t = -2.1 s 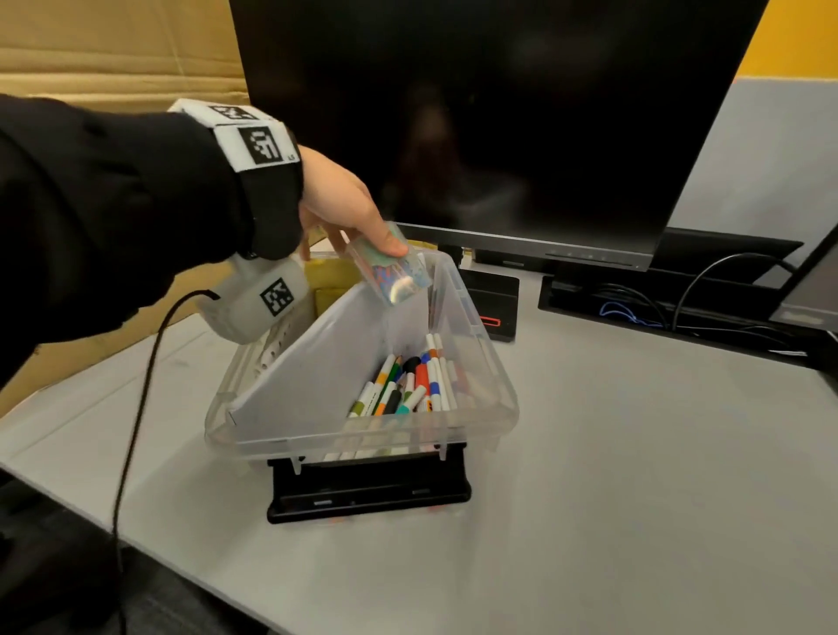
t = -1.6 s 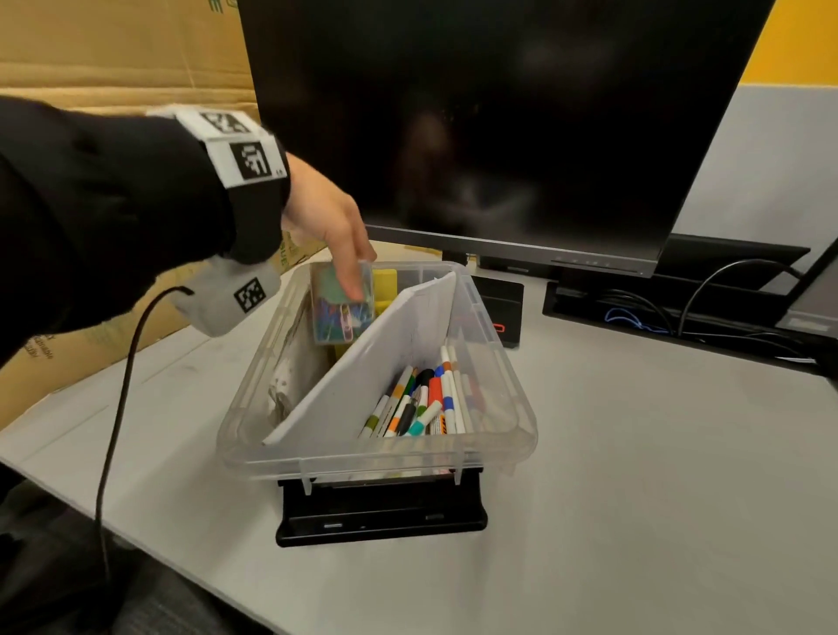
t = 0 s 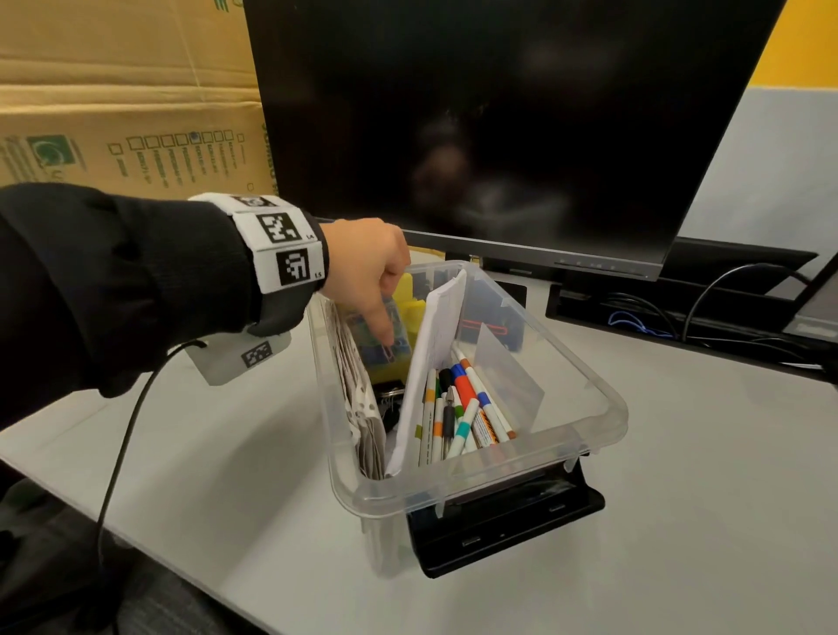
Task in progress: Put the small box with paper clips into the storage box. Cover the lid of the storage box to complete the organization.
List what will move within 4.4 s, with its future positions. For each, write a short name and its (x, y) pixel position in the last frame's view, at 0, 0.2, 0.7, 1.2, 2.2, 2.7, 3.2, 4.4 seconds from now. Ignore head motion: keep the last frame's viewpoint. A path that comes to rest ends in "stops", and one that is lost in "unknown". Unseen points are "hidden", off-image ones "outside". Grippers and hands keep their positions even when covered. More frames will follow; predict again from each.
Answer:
clear plastic storage box with black latches: (458, 406) (458, 406) (458, 406) (458, 406) (458, 406) (458, 406) (458, 406) (448, 435)
clear storage box lid with black handle: hidden hidden hidden outside hidden hidden hidden (467, 349)

